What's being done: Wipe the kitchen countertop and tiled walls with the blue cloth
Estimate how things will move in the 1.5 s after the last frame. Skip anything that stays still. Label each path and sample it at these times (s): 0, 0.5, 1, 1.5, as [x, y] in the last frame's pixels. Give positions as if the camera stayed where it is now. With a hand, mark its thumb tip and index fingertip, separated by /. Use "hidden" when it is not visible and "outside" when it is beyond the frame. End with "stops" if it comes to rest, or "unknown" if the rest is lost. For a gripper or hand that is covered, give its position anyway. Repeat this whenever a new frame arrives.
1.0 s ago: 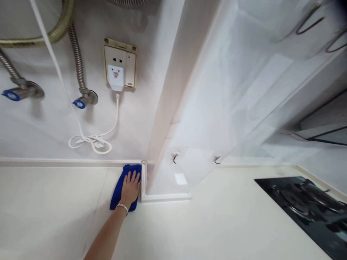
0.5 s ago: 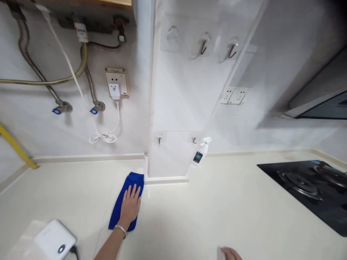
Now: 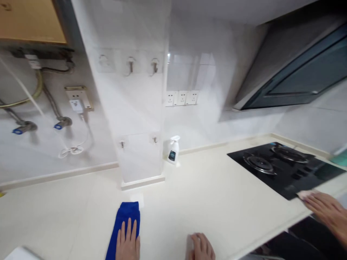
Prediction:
blue cloth: [125, 231] [174, 234] [190, 228] [192, 209]
left hand: [136, 237]/[137, 222] [181, 249]/[186, 232] [200, 245]/[212, 234] [201, 213]/[209, 204]
right hand: [189, 252]/[190, 235] [211, 250]/[209, 237] [226, 241]/[222, 236] outside/[227, 256]

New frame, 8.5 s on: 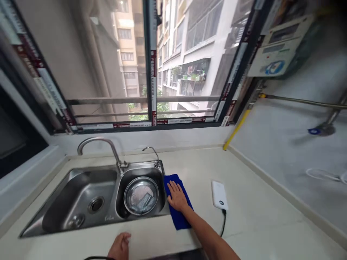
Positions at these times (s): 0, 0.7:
blue cloth: [178, 201] [165, 236]
left hand: [124, 241]/[131, 239] [83, 254]/[90, 247]
right hand: [170, 196]/[168, 184] [156, 226]/[155, 216]

